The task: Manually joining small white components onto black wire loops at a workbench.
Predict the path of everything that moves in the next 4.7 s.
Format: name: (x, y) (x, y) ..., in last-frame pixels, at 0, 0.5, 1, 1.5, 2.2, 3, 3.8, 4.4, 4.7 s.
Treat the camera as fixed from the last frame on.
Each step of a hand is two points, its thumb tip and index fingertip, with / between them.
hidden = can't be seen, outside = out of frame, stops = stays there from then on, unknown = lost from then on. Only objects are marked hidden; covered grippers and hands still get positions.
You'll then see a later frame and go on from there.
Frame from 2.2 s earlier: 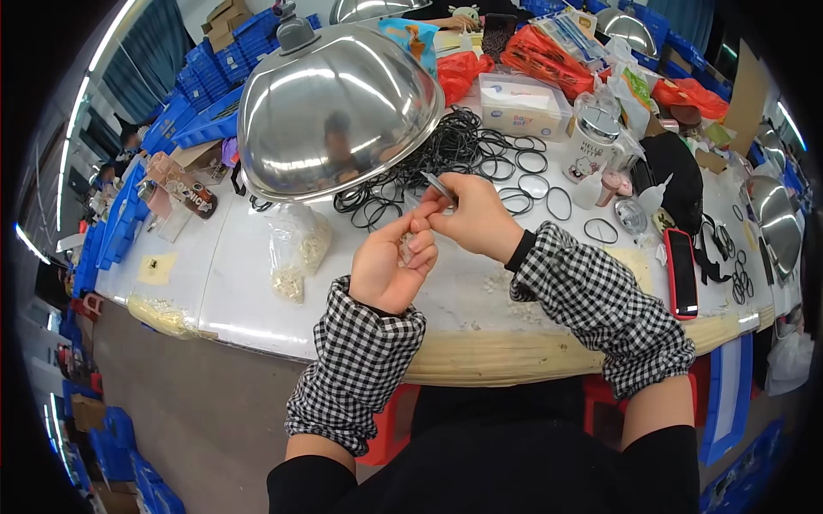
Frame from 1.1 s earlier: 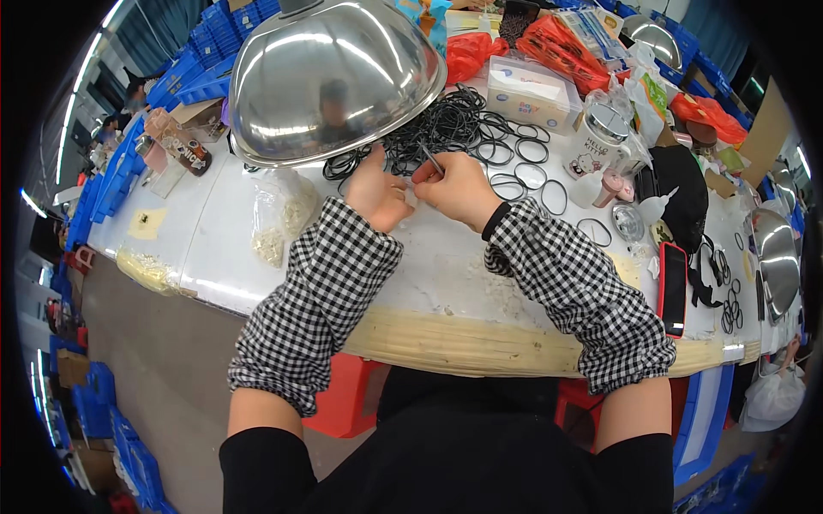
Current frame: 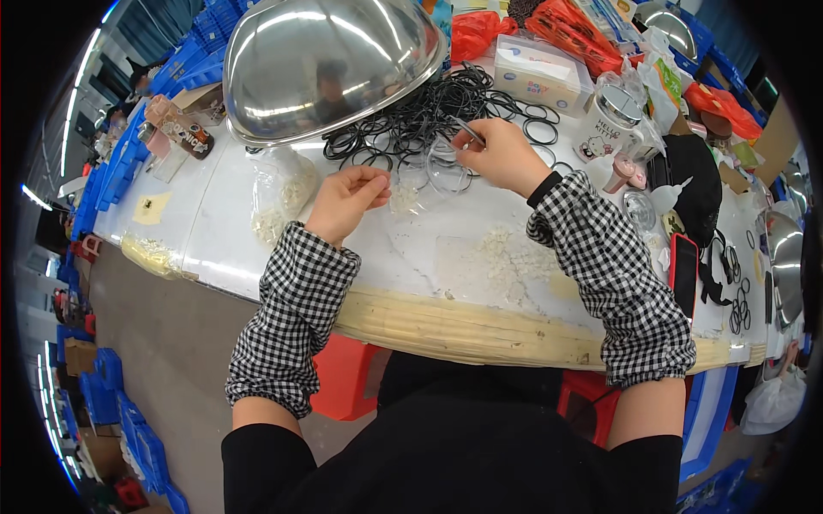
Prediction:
metal tweezers: (469, 132) (544, 182) (593, 243) (597, 233) (640, 229) hidden (581, 259) hidden hidden
left hand: (382, 177)/(388, 178) (317, 233)/(313, 227) (341, 237)/(341, 227) (336, 231)/(335, 229) (350, 228)/(340, 229) (517, 216)/(513, 207) (499, 216)/(502, 209) (507, 229)/(513, 225) (506, 232)/(513, 228)
right hand: (464, 153)/(464, 149) (507, 192)/(520, 189) (549, 244)/(554, 241) (556, 231)/(555, 230) (601, 224)/(596, 223) (665, 276)/(696, 277) (560, 227)/(575, 229) (719, 280)/(712, 287) (704, 283)/(698, 291)

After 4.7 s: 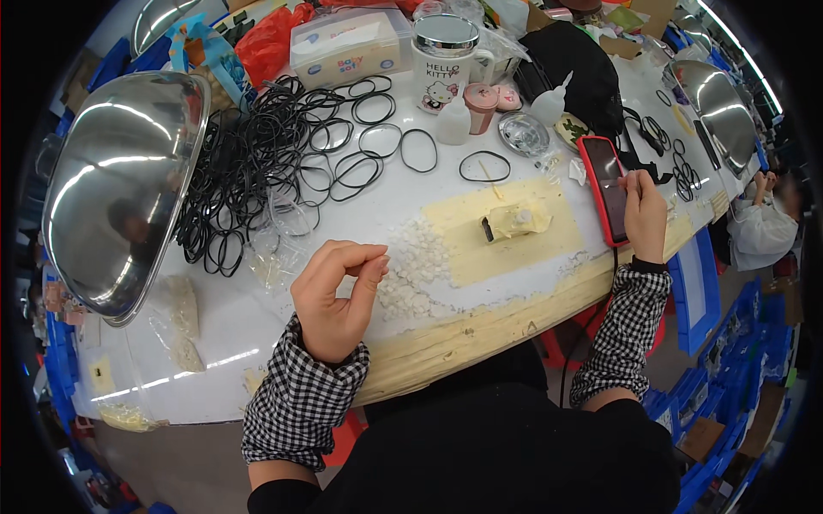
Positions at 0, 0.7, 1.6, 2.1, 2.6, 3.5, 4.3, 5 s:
metal tweezers: hidden (413, 237) (411, 261) (437, 237) (433, 236) (433, 242) (456, 218) (395, 229)
left hand: (373, 260)/(377, 252) (354, 237)/(360, 227) (346, 248)/(363, 239) (348, 245)/(364, 237) (357, 247)/(366, 237) (348, 242)/(371, 243) (337, 237)/(359, 241) (313, 227)/(324, 225)
right hand: (636, 175)/(633, 184) (395, 234)/(387, 216) (385, 247)/(370, 238) (381, 246)/(388, 237) (380, 246)/(386, 237) (381, 243)/(359, 227) (394, 216)/(383, 197) (394, 238)/(400, 226)

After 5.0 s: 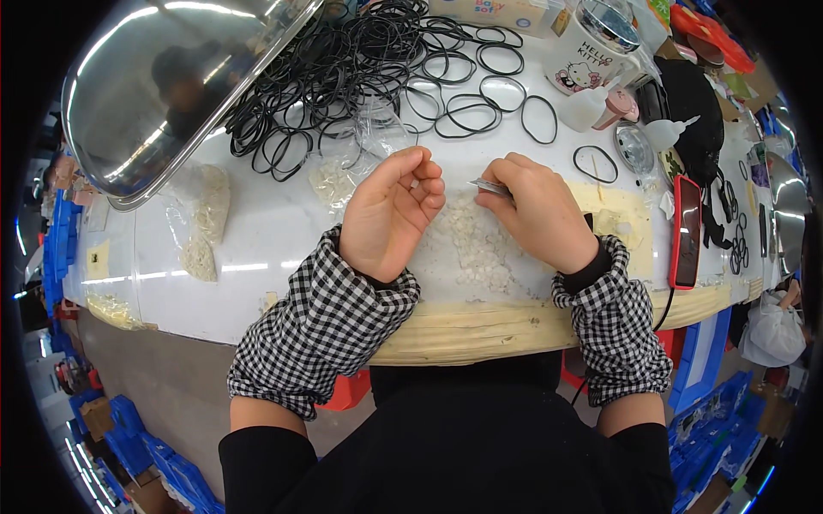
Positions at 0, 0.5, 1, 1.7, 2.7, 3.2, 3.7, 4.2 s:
metal tweezers: (491, 188) (525, 194) (495, 180) (484, 192) (523, 174) (479, 186) (514, 173) (497, 180)
small white component: hidden (471, 178) (458, 176) (463, 190) (441, 161) hidden hidden hidden
left hand: (410, 154)/(424, 156) (451, 171)/(473, 177) (442, 161)/(471, 187) (452, 173)/(470, 183) (428, 154)/(447, 164) (398, 149)/(415, 144) (456, 172)/(471, 176) (442, 161)/(469, 177)
right hand: (488, 197)/(497, 186) (481, 187)/(493, 180) (463, 207)/(494, 193) (458, 206)/(491, 204) (490, 186)/(518, 197) (478, 196)/(488, 189) (478, 172)/(491, 175) (464, 205)/(499, 193)

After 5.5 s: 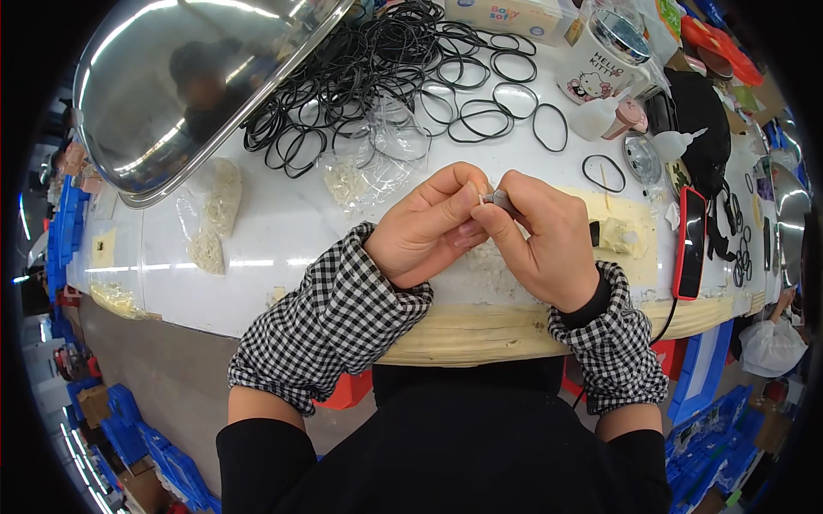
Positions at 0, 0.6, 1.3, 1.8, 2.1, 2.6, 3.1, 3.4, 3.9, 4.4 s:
metal tweezers: (499, 200) (545, 181) (489, 195) (534, 192) (536, 198) (500, 193) (495, 196) (495, 200) (499, 204) (506, 179)
small white component: (480, 198) (458, 163) hidden hidden hidden hidden hidden hidden hidden hidden
small white component: hidden hidden hidden (482, 180) (481, 184) (479, 191) (478, 194) (477, 196) (481, 198) hidden
left hand: (469, 187)/(481, 195) (443, 157)/(459, 161) (441, 155)/(455, 161) (464, 174)/(481, 189) (465, 170)/(481, 189) (459, 170)/(489, 194) (459, 171)/(494, 187) (462, 173)/(482, 200) (462, 172)/(480, 196) (428, 152)/(441, 152)
right hand: (474, 211)/(505, 212) (506, 188)/(533, 201) (494, 203)/(501, 190) (496, 191)/(498, 179) (488, 193)/(499, 181) (469, 208)/(507, 212) (471, 209)/(504, 211) (470, 210)/(501, 211) (473, 213)/(504, 216) (501, 194)/(512, 187)

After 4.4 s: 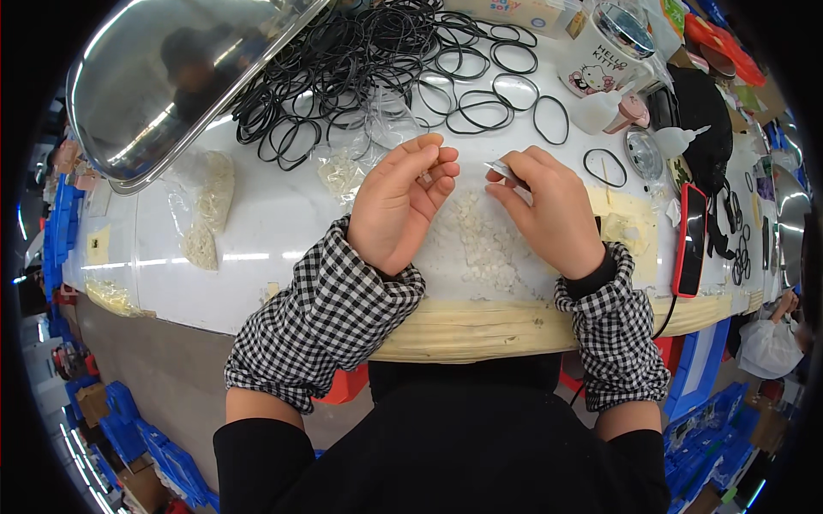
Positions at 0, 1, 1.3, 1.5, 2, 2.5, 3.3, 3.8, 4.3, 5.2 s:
metal tweezers: (505, 171) (498, 189) (514, 173) (543, 184) (550, 196) (500, 190) (498, 196) (521, 190) (491, 195) (543, 177)
small white component: hidden (476, 183) (489, 164) (487, 169) (482, 171) (479, 185) (480, 190) (471, 176) hidden hidden
left hand: (426, 143)/(439, 143) (433, 150)/(450, 155) (465, 170)/(479, 182) (468, 171)/(487, 183) (465, 163)/(490, 176) (461, 166)/(486, 181) (464, 176)/(483, 189) (454, 163)/(471, 179) (414, 147)/(425, 138) (461, 162)/(480, 176)
right hand: (500, 186)/(511, 179) (497, 204)/(508, 193) (499, 181)/(508, 169) (496, 178)/(500, 163) (487, 189)/(497, 171) (469, 204)/(505, 204) (471, 206)/(492, 210) (489, 200)/(519, 206) (489, 206)/(500, 200) (494, 185)/(494, 166)

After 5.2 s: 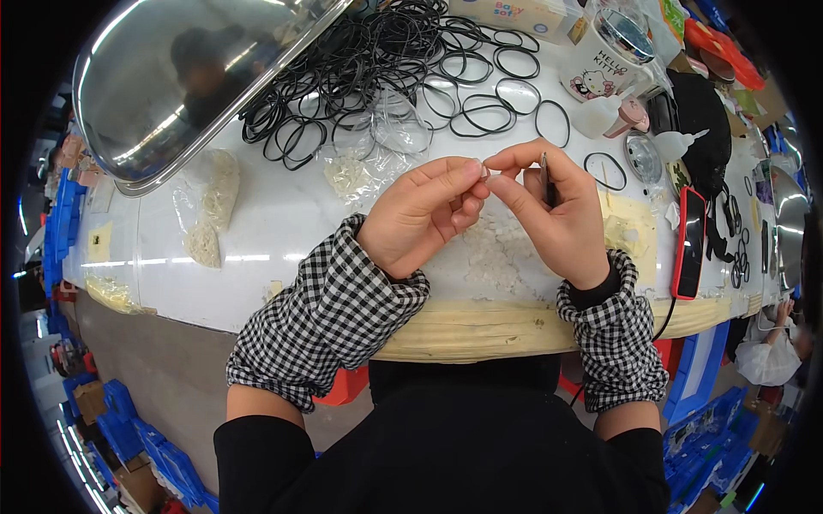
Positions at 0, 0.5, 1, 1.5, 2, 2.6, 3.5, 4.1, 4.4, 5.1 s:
metal tweezers: (545, 179) (505, 182) (503, 183) (502, 188) (504, 193) (507, 189) (535, 175) (537, 184) (530, 182) (499, 186)
left hand: (466, 163)/(484, 178) (467, 164)/(487, 180) (469, 168)/(486, 184) (469, 171)/(486, 187) (470, 171)/(487, 187) (425, 152)/(434, 146) (468, 167)/(487, 178) (468, 162)/(491, 184) (465, 159)/(504, 182) (468, 165)/(492, 191)
right hand: (498, 186)/(498, 168) (478, 194)/(513, 197) (479, 195)/(512, 202) (480, 198)/(510, 206) (478, 204)/(510, 209) (502, 206)/(517, 201) (499, 173)/(501, 172) (489, 185)/(501, 179) (484, 193)/(504, 185) (475, 196)/(510, 196)

